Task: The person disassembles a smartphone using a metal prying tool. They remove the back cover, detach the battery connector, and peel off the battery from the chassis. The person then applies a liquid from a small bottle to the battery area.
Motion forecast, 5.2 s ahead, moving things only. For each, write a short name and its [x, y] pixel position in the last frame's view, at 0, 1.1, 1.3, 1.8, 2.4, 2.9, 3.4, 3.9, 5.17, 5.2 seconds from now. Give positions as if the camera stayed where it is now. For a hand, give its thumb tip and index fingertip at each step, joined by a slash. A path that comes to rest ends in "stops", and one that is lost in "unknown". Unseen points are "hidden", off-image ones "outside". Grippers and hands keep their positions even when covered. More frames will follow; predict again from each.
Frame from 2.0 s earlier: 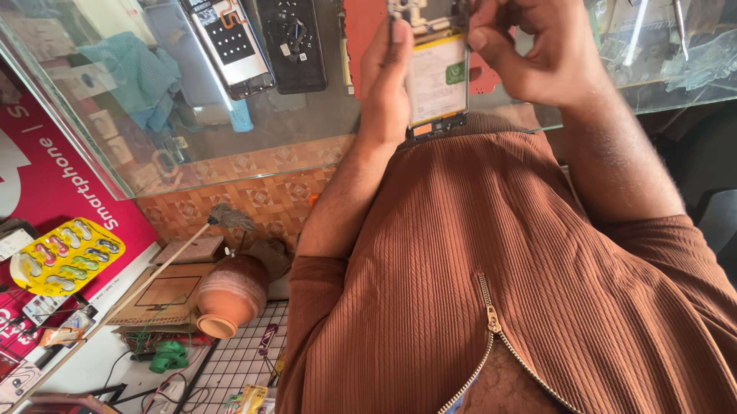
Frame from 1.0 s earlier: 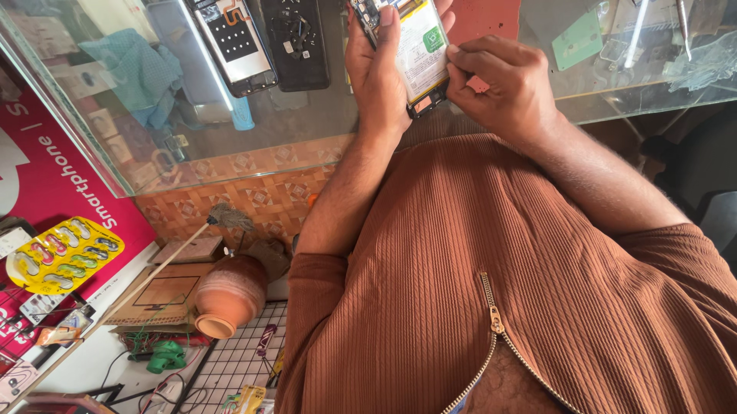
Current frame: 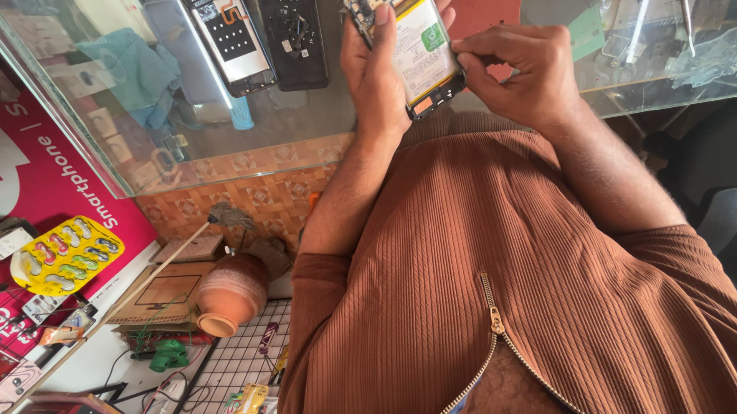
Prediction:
left hand: [382, 13]/outside [383, 10]/outside [381, 20]/[396, 8] [395, 21]/[404, 1] [384, 25]/[395, 7] [403, 23]/[410, 19] [391, 21]/[403, 15] [398, 20]/[401, 6] [401, 29]/[402, 15] [402, 29]/[403, 16]
right hand: [468, 57]/[463, 49] [468, 60]/[472, 55] [465, 71]/[475, 62] [459, 67]/[473, 54] [468, 73]/[481, 60] [460, 58]/[481, 54] [465, 53]/[477, 39] [461, 48]/[476, 41] [472, 28]/[474, 23] [474, 31]/[475, 22]

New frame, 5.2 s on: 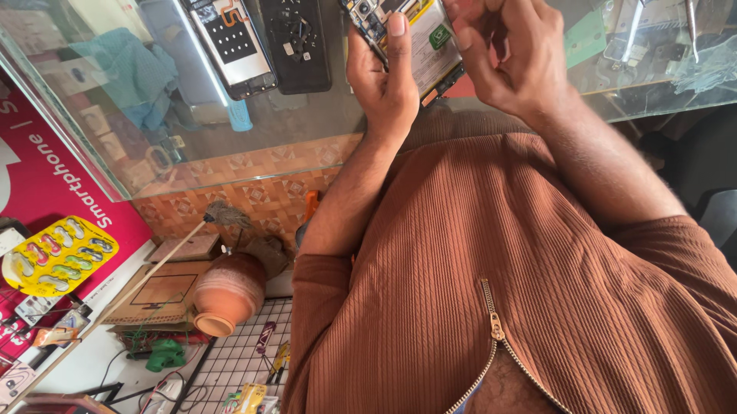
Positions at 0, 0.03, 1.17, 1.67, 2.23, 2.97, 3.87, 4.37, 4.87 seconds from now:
opened smartphone chassis with battery: [423, 40] [424, 38] [455, 30] [417, 20] [421, 24] [424, 26] [429, 25] [428, 27] [422, 25]
left hand: [397, 27]/[397, 12] [398, 27]/[399, 14] [369, 43]/outside [380, 29]/[400, 16] [389, 32]/[412, 37] [385, 31]/[413, 31] [391, 31]/[418, 26] [394, 31]/[419, 35] [385, 29]/[411, 34]

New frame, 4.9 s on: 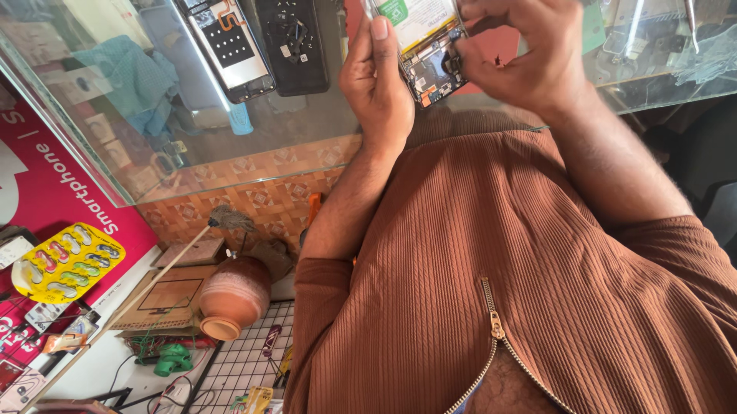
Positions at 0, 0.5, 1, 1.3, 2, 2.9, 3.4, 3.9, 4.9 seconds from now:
opened smartphone chassis with battery: [419, 24] [432, 26] [422, 27] [439, 29] [430, 30] [432, 26] [427, 25] [439, 29] [426, 32]
left hand: [382, 29]/[409, 34] [402, 36]/[410, 13] [387, 36]/[394, 13] [407, 39]/[403, 4] [400, 41]/[396, 8] [404, 43]/[395, 8] [396, 46]/[390, 11] [413, 45]/[408, 12] [390, 28]/[402, 6]
right hand: [467, 35]/[474, 17] [478, 27]/[485, 16] [487, 16]/[481, 14] [478, 21]/[483, 19] [461, 17]/[470, 18] [469, 3]/[478, 9] outside/[478, 14] outside/[470, 1] unknown

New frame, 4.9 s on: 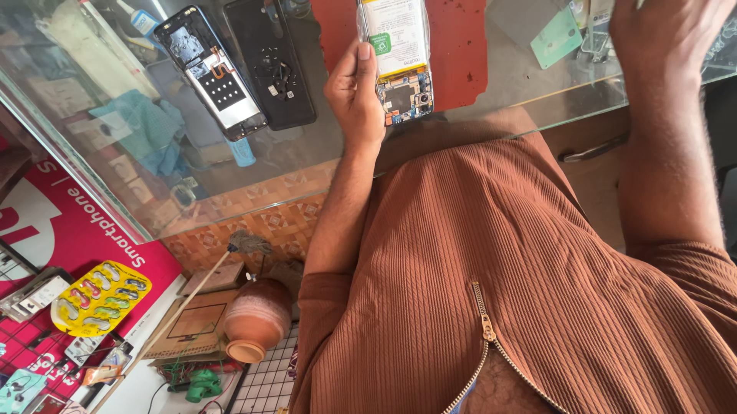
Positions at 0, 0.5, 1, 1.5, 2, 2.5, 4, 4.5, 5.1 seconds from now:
left hand: [364, 51]/[374, 30] [368, 52]/[375, 27] [372, 50]/[376, 22] [383, 46]/[381, 17] [385, 45]/[380, 14] [384, 47]/[380, 18] [388, 42]/[386, 10] [392, 20]/[402, 10] [389, 23]/[399, 34]

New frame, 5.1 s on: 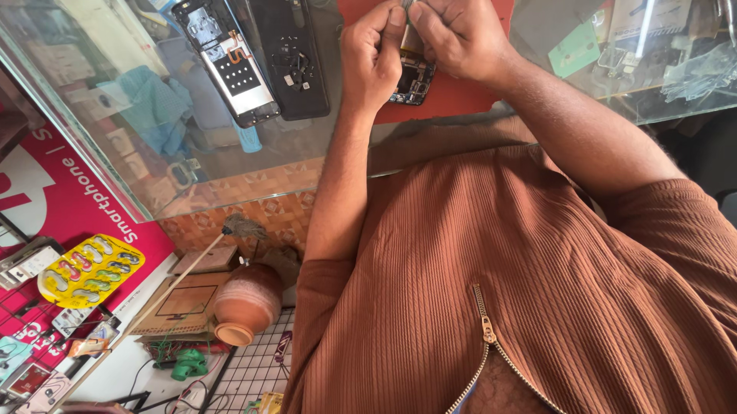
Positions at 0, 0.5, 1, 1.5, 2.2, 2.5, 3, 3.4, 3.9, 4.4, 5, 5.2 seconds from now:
opened smartphone chassis with battery: [412, 38] [414, 42] [414, 40] [416, 39] [419, 41] [418, 43] [421, 41] [420, 38] [437, 29] [447, 44] [445, 51] [437, 27]
left hand: [400, 8]/[410, 20] [399, 13]/[413, 3] [400, 14]/[415, 2] [393, 16]/[414, 1] [409, 10]/[419, 11] [408, 11]/[418, 16] [408, 12]/[417, 22] [408, 8]/[420, 15] [419, 53]/[425, 19] [423, 74]/[427, 25] [420, 80]/[426, 33] [413, 62]/[429, 27]
right hand: [414, 3]/[421, 39] [419, 12]/[431, 44] [425, 15]/[436, 49] [421, 14]/[435, 48] [422, 15]/[436, 49] [426, 16]/[438, 50] [429, 20]/[444, 56] [430, 22]/[448, 54] [453, 48]/[444, 67] [453, 81]/[451, 89] [450, 89]/[441, 91] [440, 73]/[438, 81]

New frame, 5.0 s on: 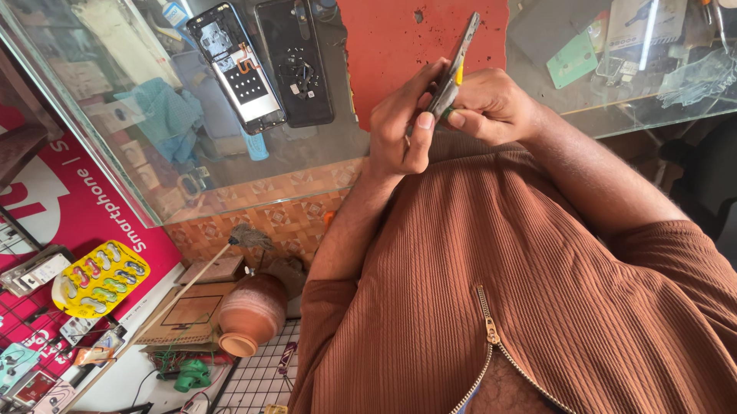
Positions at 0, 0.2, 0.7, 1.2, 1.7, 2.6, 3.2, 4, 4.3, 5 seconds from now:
opened smartphone chassis with battery: [449, 80] [442, 57] [444, 50] [436, 64] [438, 62] [433, 66] [428, 73] [417, 69] [409, 74] [419, 84]
left hand: [424, 108]/[431, 64] [419, 90]/[434, 57] [419, 72]/[438, 30] [417, 76]/[441, 29] [422, 72]/[443, 34] [424, 56]/[439, 43] [428, 54]/[418, 54] [412, 81]/[413, 64] [407, 87]/[403, 57] [392, 72]/[408, 52]
right hand: [452, 115]/[443, 116] [444, 99]/[441, 106] [466, 53]/[476, 51] [470, 58]/[451, 54] [481, 50]/[470, 50] [447, 56]/[447, 83] [450, 58]/[448, 80] [442, 47]/[437, 72] [449, 38]/[435, 61] [469, 42]/[459, 66]

